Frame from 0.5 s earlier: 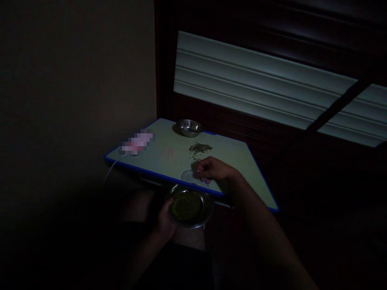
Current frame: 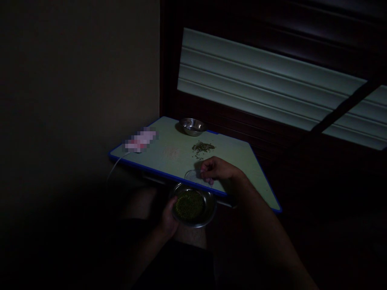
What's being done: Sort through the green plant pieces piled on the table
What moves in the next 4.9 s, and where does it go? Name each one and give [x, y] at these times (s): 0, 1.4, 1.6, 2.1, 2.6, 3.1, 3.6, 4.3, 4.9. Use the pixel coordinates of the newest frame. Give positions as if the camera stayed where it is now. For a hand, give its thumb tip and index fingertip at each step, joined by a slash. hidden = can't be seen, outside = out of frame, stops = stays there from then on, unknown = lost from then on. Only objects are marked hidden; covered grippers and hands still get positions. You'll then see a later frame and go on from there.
clear plastic scraper: [194, 176] [196, 153] [189, 152] [186, 154] [185, 155] [185, 156] [185, 158] [182, 164] [201, 149]
right hand: [200, 178]/[203, 177] [203, 155]/[203, 154] [195, 155]/[195, 154] [192, 157]/[191, 155] [192, 156]/[190, 155] [192, 156]/[191, 156] [193, 158]/[192, 158] [188, 168]/[190, 168] [206, 151]/[209, 152]

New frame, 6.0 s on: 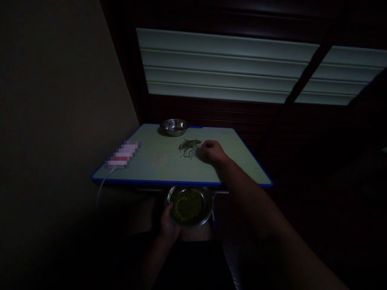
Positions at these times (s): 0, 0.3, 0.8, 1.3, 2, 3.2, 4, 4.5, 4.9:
clear plastic scraper: [198, 151] [198, 151] [195, 151] [195, 151] [195, 151] [195, 151] [194, 152] [190, 156] [185, 162]
right hand: [201, 149]/[202, 150] [201, 150]/[202, 151] [199, 151]/[201, 152] [199, 151]/[201, 151] [199, 152]/[200, 152] [200, 150]/[201, 151] [200, 151]/[201, 151] [195, 156]/[198, 156] [191, 165]/[194, 163]

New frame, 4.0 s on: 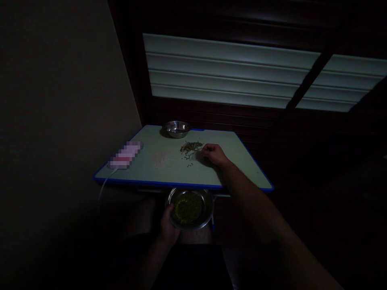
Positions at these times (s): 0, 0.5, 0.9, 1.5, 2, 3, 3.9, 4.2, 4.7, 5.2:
clear plastic scraper: [196, 154] [192, 158] [187, 164] [184, 176] [183, 174] [195, 151] stops
right hand: [202, 153]/[203, 154] [197, 158]/[199, 159] [192, 167]/[195, 165] [191, 179]/[194, 177] [192, 177]/[195, 175] [197, 152]/[197, 153] [199, 151]/[200, 152] stops

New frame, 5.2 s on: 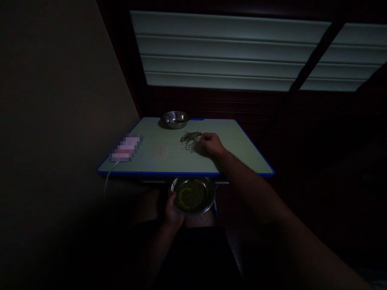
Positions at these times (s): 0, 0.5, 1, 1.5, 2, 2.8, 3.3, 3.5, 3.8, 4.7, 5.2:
clear plastic scraper: [195, 143] [193, 143] [195, 142] [191, 146] [196, 143] [191, 145] [191, 144] [190, 145] [189, 146] [187, 146] [186, 148]
right hand: [201, 142]/[201, 143] [197, 142]/[197, 143] [200, 142]/[200, 143] [197, 146]/[199, 147] [200, 142]/[200, 144] [196, 143]/[197, 145] [195, 143]/[197, 145] [195, 144]/[196, 146] [194, 145]/[196, 146] [191, 146]/[193, 147] [191, 147]/[192, 148]

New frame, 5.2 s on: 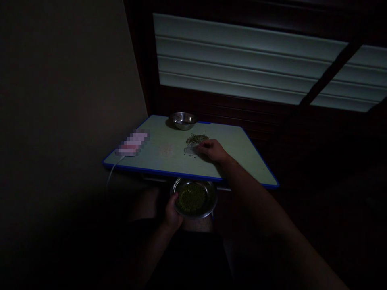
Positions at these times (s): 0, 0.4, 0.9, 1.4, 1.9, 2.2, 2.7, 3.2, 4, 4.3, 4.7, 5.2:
clear plastic scraper: [191, 150] [188, 149] [187, 153] [191, 159] [200, 157] [199, 159] [193, 165] [192, 172] [207, 138] [209, 142] [210, 144] [207, 143]
right hand: [197, 149]/[197, 150] [195, 150]/[193, 147] [194, 151]/[192, 150] [197, 157]/[196, 156] [204, 158]/[206, 156] [203, 162]/[198, 155] [199, 167]/[193, 162] [198, 174]/[191, 169] [212, 140]/[214, 139] [212, 139]/[214, 140] [213, 142]/[213, 144] [211, 142]/[211, 143]

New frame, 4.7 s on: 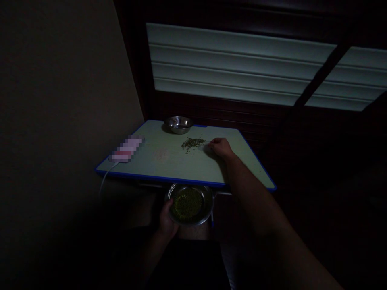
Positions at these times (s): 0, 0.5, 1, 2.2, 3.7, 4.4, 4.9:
clear plastic scraper: [206, 147] [203, 146] [200, 147] [194, 150] [191, 154] [182, 155] [182, 157]
right hand: [209, 145]/[209, 147] [207, 145]/[207, 146] [204, 145]/[205, 147] [199, 152]/[201, 152] [195, 157]/[199, 159] [187, 161]/[189, 165] [186, 162]/[189, 167]

